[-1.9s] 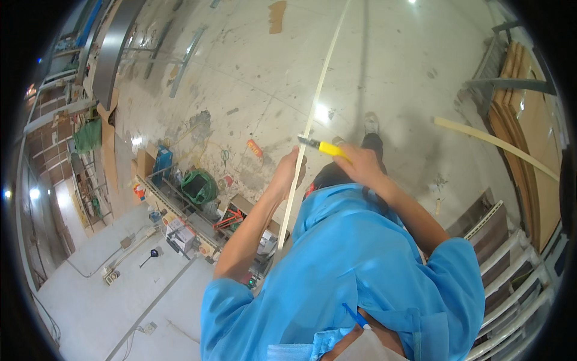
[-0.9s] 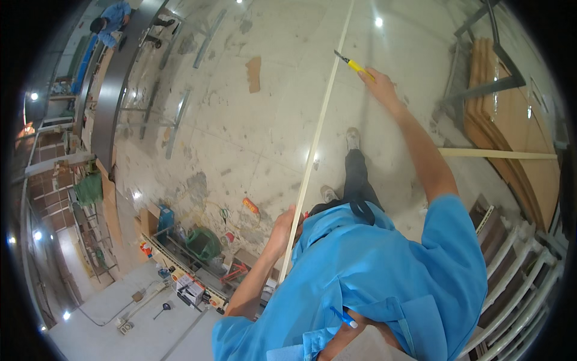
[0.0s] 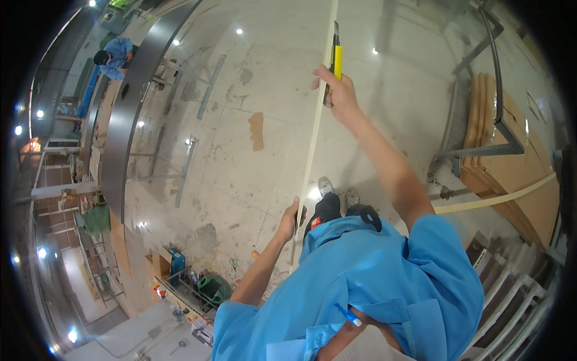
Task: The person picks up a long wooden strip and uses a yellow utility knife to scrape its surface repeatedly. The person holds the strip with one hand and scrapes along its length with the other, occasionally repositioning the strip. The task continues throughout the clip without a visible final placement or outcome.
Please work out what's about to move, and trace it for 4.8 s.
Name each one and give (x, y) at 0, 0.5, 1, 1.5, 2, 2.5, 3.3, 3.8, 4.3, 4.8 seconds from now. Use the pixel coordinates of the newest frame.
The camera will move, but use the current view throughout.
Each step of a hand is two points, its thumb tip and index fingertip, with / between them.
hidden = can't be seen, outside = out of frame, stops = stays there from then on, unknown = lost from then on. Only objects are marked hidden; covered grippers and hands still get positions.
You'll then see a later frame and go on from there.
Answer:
long pale wooden strip: (317, 117) (288, 102) (283, 85) (290, 34) (304, 5) (333, 5) (279, 88) (281, 83) (298, 67) (307, 23)
yellow utility knife: (336, 60) (294, 71) (300, 101) outside hidden outside (314, 69) (304, 101) (322, 30) outside
left hand: (293, 199)/(305, 214) (278, 116)/(294, 137) (273, 116)/(284, 136) (277, 122)/(291, 144) (287, 133)/(302, 155) (301, 167)/(309, 167) (272, 109)/(285, 112) (272, 88)/(288, 103) (283, 98)/(294, 119) (288, 106)/(301, 126)
right hand: (319, 68)/(316, 78) (292, 85)/(296, 78) (313, 110)/(314, 94) outside unknown

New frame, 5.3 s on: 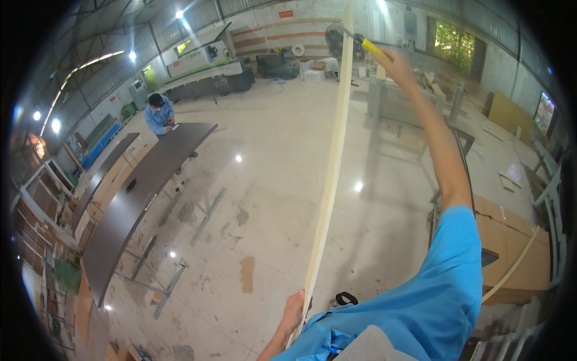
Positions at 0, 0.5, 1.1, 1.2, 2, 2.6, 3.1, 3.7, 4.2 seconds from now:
long pale wooden strip: (334, 162) (346, 162) (313, 210) (315, 209) (335, 176) (341, 173) (328, 249) (363, 287) (368, 316)
yellow utility knife: (368, 45) (361, 102) (343, 190) (345, 185) (376, 73) (361, 129) (346, 176) (462, 287) (383, 347)
left hand: (299, 289)/(309, 304) (301, 297)/(311, 310) (295, 284)/(302, 301) (294, 285)/(302, 301) (306, 292)/(313, 306) (307, 295)/(312, 305) (291, 282)/(296, 295) (341, 274)/(328, 281) (347, 324)/(344, 321)
right hand: (371, 54)/(373, 50) (386, 12)/(392, 16) (351, 197)/(353, 182) (352, 194)/(354, 179) (381, 83)/(381, 77) (387, 23)/(393, 27) (354, 175)/(353, 164) (457, 311)/(468, 287) (378, 354)/(388, 348)

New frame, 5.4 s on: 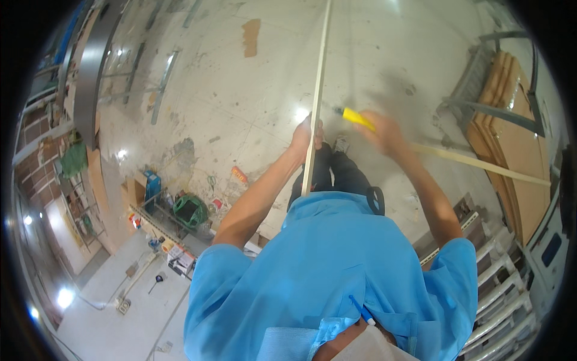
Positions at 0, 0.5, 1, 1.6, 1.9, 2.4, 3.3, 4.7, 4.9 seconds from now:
long pale wooden strip: (316, 104) (318, 124) (299, 127) (305, 124) (307, 118) (308, 119) (280, 116) (279, 139) (282, 137)
yellow utility knife: (352, 116) (328, 145) (319, 146) (335, 100) (346, 71) (356, 39) (286, 103) (312, 95) (320, 83)
left hand: (314, 117)/(319, 126) (293, 169)/(296, 186) (278, 180)/(279, 198) (272, 197)/(277, 214) (266, 212)/(274, 227) (251, 246)/(263, 258) (272, 123)/(285, 139) (251, 201)/(255, 221) (249, 214)/(254, 234)
right hand: (357, 125)/(359, 115) (335, 156)/(336, 144) (328, 154)/(329, 141) (340, 109)/(343, 99) (349, 79)/(352, 74) (355, 45)/(361, 45) (280, 112)/(284, 125) (316, 101)/(321, 100) (323, 86)/(327, 88)

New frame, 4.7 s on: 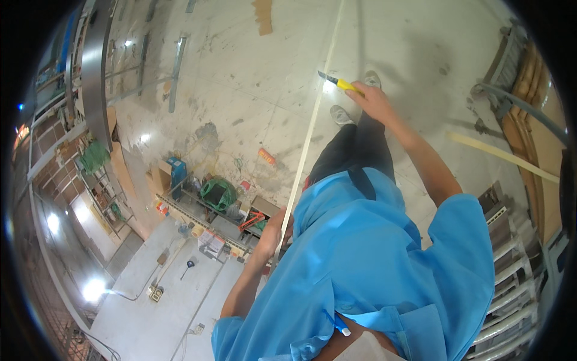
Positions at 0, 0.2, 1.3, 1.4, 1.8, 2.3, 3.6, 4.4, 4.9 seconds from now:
long pale wooden strip: (308, 137) (311, 134) (316, 55) (313, 35) outside outside hidden hidden hidden
yellow utility knife: (343, 84) (349, 67) (334, 25) (328, 16) outside hidden hidden hidden hidden
left hand: (281, 207)/(286, 228) (279, 220)/(285, 240) (301, 78)/(315, 103) (298, 62)/(309, 91) (296, 32)/(314, 68) (320, 40)/(334, 78) (318, 113)/(320, 138) (365, 13)/(376, 17) unknown
right hand: (348, 92)/(353, 90) (354, 73)/(358, 73) (313, 44)/(319, 49) (315, 36)/(328, 33) outside unknown

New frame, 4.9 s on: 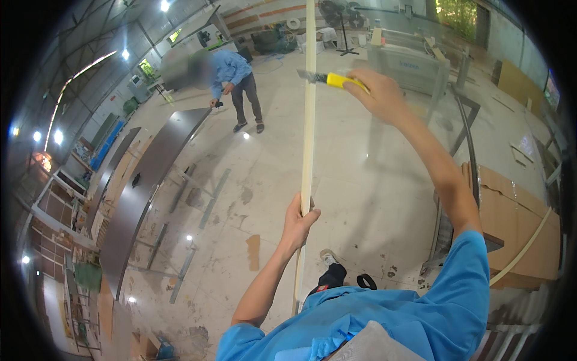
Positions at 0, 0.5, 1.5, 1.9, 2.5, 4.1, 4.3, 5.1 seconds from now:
long pale wooden strip: (308, 162) (315, 149) (295, 170) (315, 163) (328, 147) (218, 101) (183, 126) (272, 239)
yellow utility knife: (336, 80) (336, 56) (334, 116) (327, 149) (350, 104) (305, 117) (271, 129) (303, 170)
left hand: (318, 211)/(311, 207) (315, 209)/(311, 204) (290, 179)/(298, 188) (308, 164)/(314, 176) (319, 163)/(324, 177) unknown
right hand: (342, 85)/(347, 77) (343, 59)/(345, 56) (335, 121)/(335, 111) (335, 153)/(333, 142) (354, 110)/(356, 101) (297, 118)/(295, 128) (268, 123)/(256, 138) (299, 162)/(296, 172)

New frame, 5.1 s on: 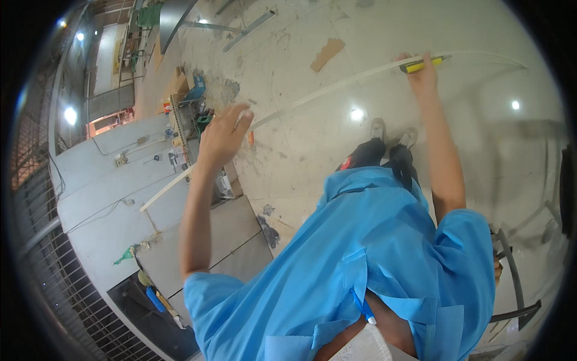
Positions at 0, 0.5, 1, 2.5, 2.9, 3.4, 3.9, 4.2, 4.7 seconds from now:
long pale wooden strip: (311, 96) (339, 123) (298, 152) (363, 132) (365, 130) (344, 137) (343, 139) (341, 138) (352, 133)
yellow utility knife: (424, 63) (424, 90) (296, 170) (451, 111) (417, 111) (346, 157) (347, 157) (362, 148) (404, 123)
left hand: (251, 121)/(249, 118) (273, 165)/(270, 173) (286, 158)/(287, 168) (279, 168)/(275, 184) (331, 156)/(335, 156) (327, 156)/(326, 155) (325, 158)/(323, 156) (319, 163)/(317, 161) (285, 182)/(286, 179)
right hand: (428, 52)/(415, 54) (410, 88)/(415, 92) (296, 180)/(306, 172) (438, 111)/(440, 119) (406, 102)/(402, 114) (347, 166)/(356, 163) (345, 166)/(354, 165) (359, 157)/(367, 157) (400, 130)/(406, 135)

